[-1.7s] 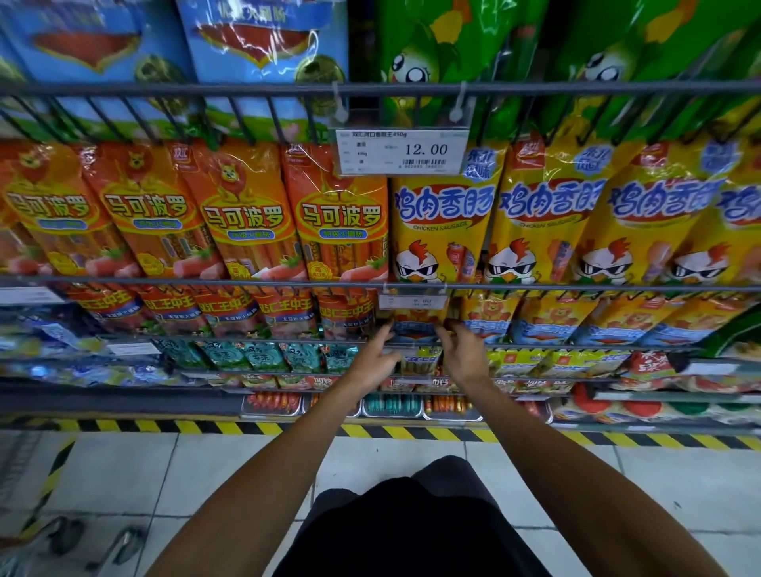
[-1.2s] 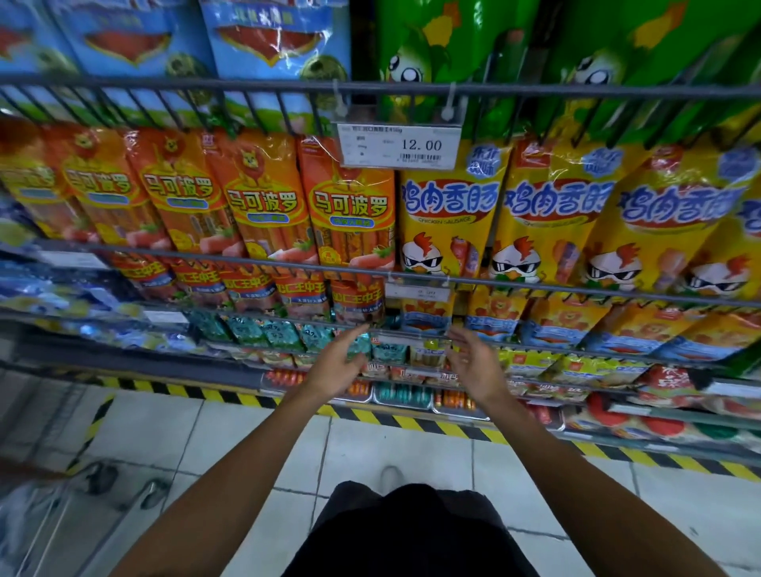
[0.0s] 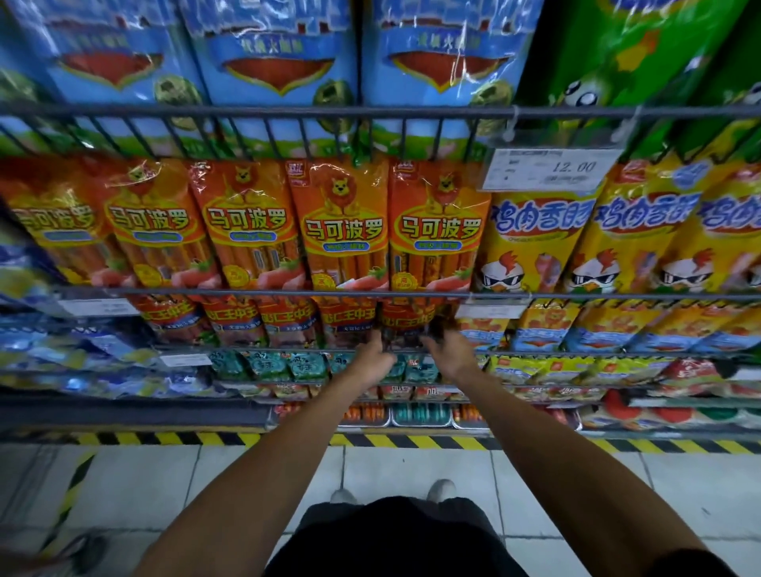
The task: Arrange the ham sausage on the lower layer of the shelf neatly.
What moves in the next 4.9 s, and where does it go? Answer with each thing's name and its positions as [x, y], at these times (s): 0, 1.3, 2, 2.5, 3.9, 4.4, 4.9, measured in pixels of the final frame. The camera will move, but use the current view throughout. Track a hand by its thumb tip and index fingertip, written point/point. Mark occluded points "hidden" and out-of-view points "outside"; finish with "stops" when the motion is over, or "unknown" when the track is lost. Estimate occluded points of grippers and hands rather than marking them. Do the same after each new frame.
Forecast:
red ham sausage pack: [347, 321] [347, 321] [347, 321] [347, 321] [360, 319] stops
left hand: [394, 353]/[375, 326] [392, 346]/[379, 323] [397, 352]/[386, 328] [379, 365]/[370, 332] [339, 354]/[327, 326] [278, 347]/[256, 321] [279, 349]/[266, 327]
right hand: [422, 336]/[430, 326] [432, 330]/[440, 333] [434, 334]/[440, 340] [435, 372]/[438, 347] [370, 344]/[380, 334] [309, 347]/[324, 323] [304, 329]/[314, 334]

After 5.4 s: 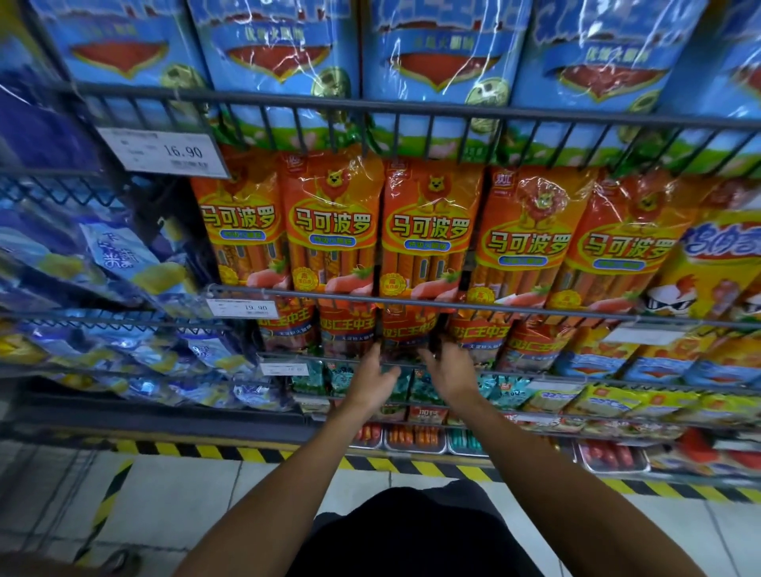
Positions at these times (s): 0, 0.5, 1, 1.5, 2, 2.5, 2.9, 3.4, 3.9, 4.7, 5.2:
left hand: [400, 367]/[382, 341] [397, 354]/[377, 334] [399, 359]/[392, 346] [400, 377]/[379, 340] [355, 383]/[343, 341] [334, 369]/[319, 331] [340, 362]/[331, 339] [287, 357]/[262, 334] [279, 352]/[274, 336] [269, 362]/[254, 329] [273, 359]/[267, 320]
right hand: [421, 348]/[432, 349] [425, 344]/[436, 351] [441, 342]/[442, 350] [426, 358]/[432, 340] [408, 382]/[401, 350] [358, 361]/[375, 340] [363, 356]/[368, 343] [328, 358]/[337, 338] [303, 335]/[308, 354] [297, 345]/[312, 326] [293, 349]/[304, 318]

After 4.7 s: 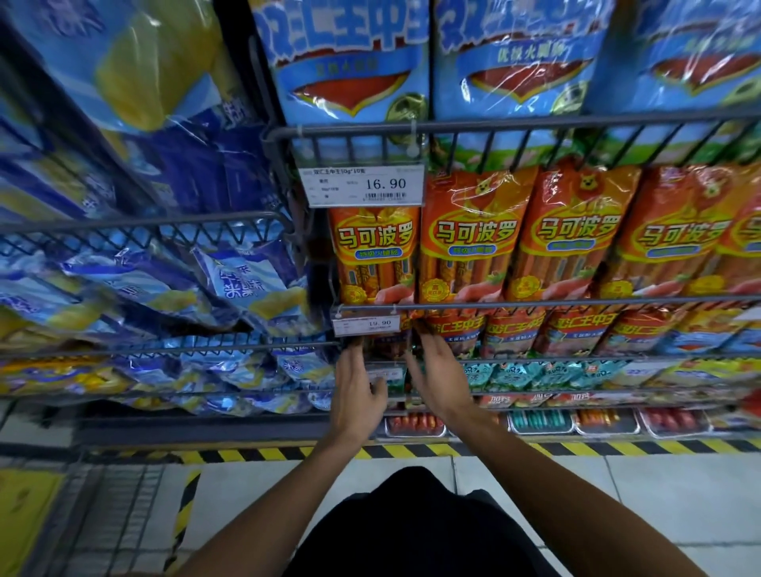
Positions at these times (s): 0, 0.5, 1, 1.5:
left hand: [380, 372]/[357, 340] [384, 369]/[370, 330] [386, 370]/[350, 341] [393, 364]/[352, 337]

